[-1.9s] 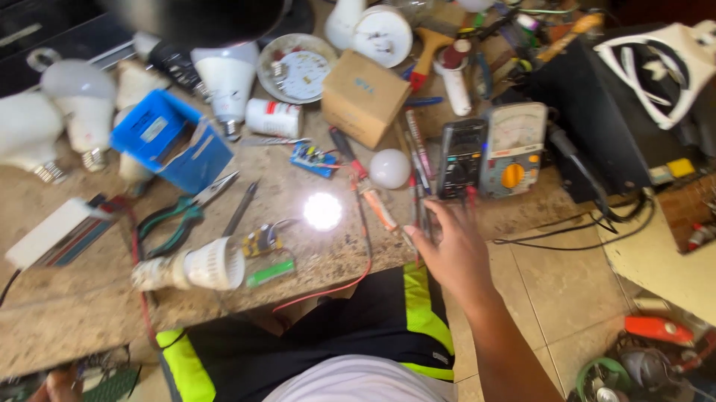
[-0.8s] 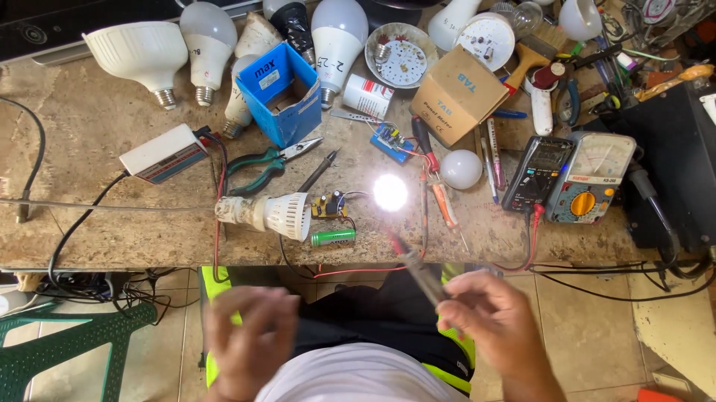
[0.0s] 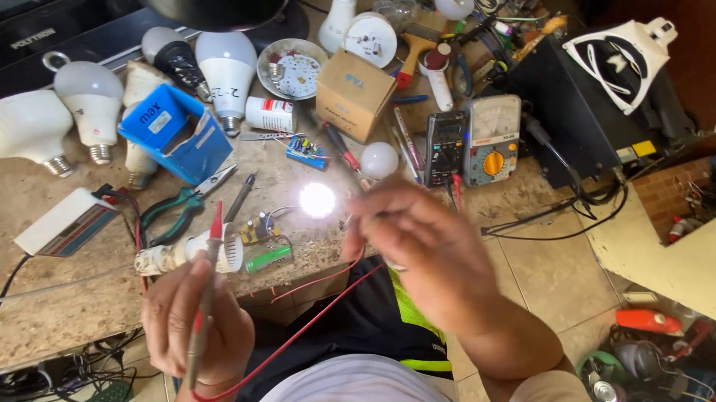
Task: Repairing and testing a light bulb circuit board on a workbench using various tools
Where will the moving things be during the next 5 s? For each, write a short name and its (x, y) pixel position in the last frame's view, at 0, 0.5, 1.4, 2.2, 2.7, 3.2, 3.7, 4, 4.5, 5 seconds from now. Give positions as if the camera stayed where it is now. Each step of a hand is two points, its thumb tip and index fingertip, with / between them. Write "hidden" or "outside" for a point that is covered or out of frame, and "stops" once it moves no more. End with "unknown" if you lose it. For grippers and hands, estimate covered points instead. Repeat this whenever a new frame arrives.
red multimeter probe: (206, 296) (174, 293) (226, 273) (226, 274) (228, 276) (233, 274) (238, 271) (241, 268) (243, 267) (246, 258)
black multimeter probe: (380, 218) (527, 196) (294, 216) stops
left hand: (214, 277)/(201, 267) (185, 295)/(178, 276) (241, 263)/(235, 254) (242, 264)/(236, 254) (244, 265)/(237, 254) (248, 264)/(242, 252) (251, 262)/(247, 251) (253, 261)/(249, 248) (255, 261)/(251, 247) (258, 253)/(257, 242)
right hand: (388, 234)/(359, 216) (517, 223)/(532, 181) (297, 218)/(305, 221) (298, 216)/(306, 223) (295, 216)/(300, 222) (293, 216)/(294, 216) (293, 218)/(292, 212) (293, 219)/(291, 214) (292, 220)/(289, 215) (286, 218)/(286, 215)

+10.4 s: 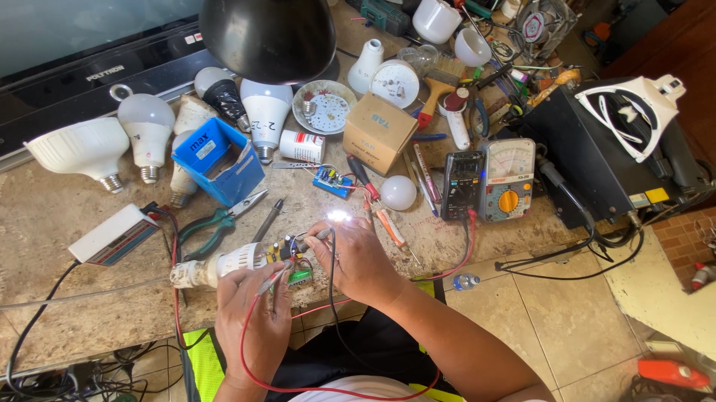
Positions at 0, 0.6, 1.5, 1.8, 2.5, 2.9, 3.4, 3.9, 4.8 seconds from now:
red multimeter probe: (271, 280) (268, 281) (268, 281) (268, 281) (268, 283) (268, 282) (269, 282) (272, 282) (289, 273)
right hand: (310, 241)/(309, 242) (309, 241)/(309, 238) (308, 241)/(309, 239) (309, 241)/(309, 239) (307, 242)/(308, 238) (307, 241)/(307, 238) (307, 241)/(310, 245) (307, 242)/(308, 242) (307, 250)/(321, 233)

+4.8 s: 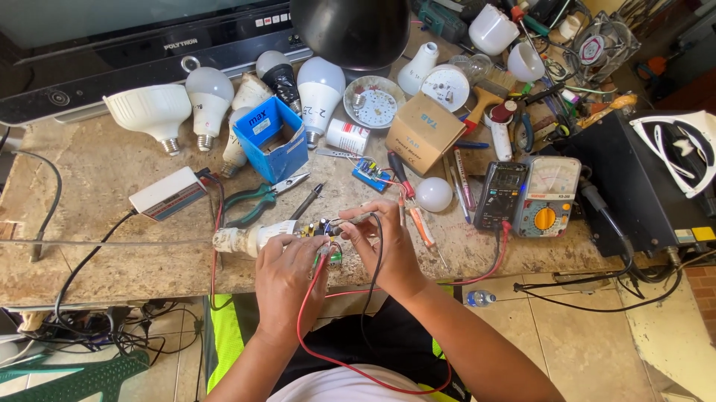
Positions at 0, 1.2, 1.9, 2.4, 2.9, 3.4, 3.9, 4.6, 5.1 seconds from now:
red multimeter probe: (324, 250) (331, 249) (339, 259) (325, 256) (326, 246) (325, 245) (333, 248) stops
black multimeter probe: (356, 219) (347, 229) (340, 229) (338, 231) (339, 227) stops
black power plug: hidden hidden hidden hidden hidden (256, 323) (240, 329) (203, 292) (211, 266)
left hand: (325, 253)/(325, 238) (323, 251)/(321, 244) (66, 346)/(54, 351) (124, 326)/(103, 321) (214, 331)/(200, 329) (266, 327)/(245, 316) (250, 328)/(240, 319) (209, 295)/(200, 287) (209, 272)/(212, 265)
right hand: (345, 231)/(361, 216) (336, 253)/(325, 237) (326, 257)/(319, 244) (330, 252)/(325, 242) (332, 251)/(327, 246) (330, 251)/(324, 239) (330, 245)/(324, 238) (331, 247)/(321, 239) (323, 247)/(318, 238)

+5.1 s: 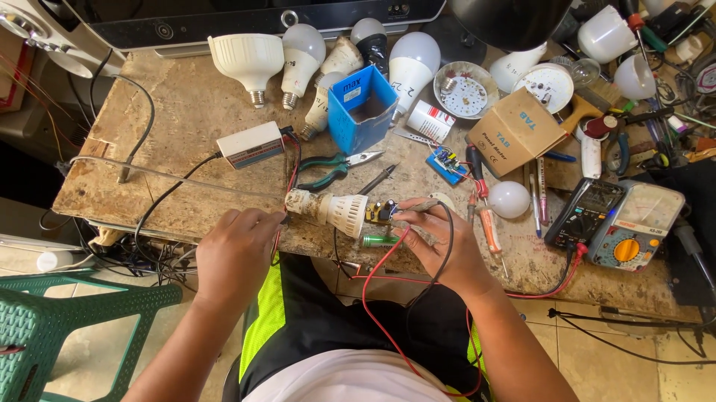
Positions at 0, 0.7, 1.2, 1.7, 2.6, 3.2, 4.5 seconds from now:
open blue cardboard box: (361, 109) (361, 109) (361, 109) (361, 109) (361, 109) (361, 109) (371, 97)
black power plug: (276, 221) (265, 218) (258, 217) (256, 217) (259, 216) (248, 218) hidden
left hand: (273, 227)/(277, 221) (278, 220)/(279, 211) (276, 219)/(276, 213) (274, 216)/(274, 215) (276, 216)/(276, 211) (267, 218)/(267, 210) (349, 148)/(359, 150)

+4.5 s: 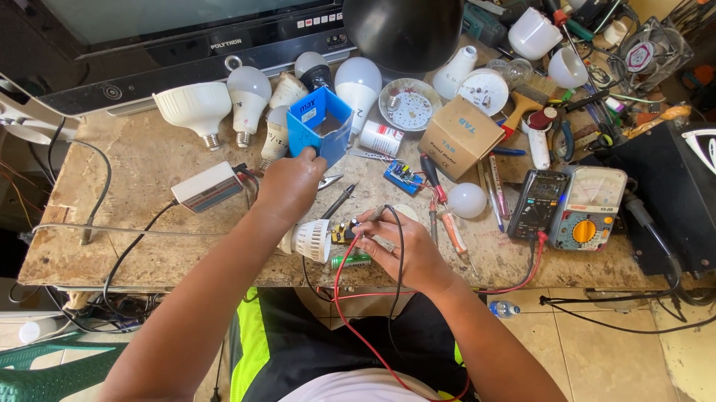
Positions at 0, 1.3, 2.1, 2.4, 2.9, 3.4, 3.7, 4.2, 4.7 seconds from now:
red multimeter probe: (358, 234) (353, 232) (353, 229) (351, 230) (375, 216) (367, 210) (364, 216) stops
black multimeter probe: (374, 216) (371, 213) (372, 212) (371, 212) (378, 206) (380, 197) (376, 199) (368, 202) (375, 197)
open blue cardboard box: (320, 125) (319, 125) (316, 125) (317, 126) (326, 139) (318, 123) stops

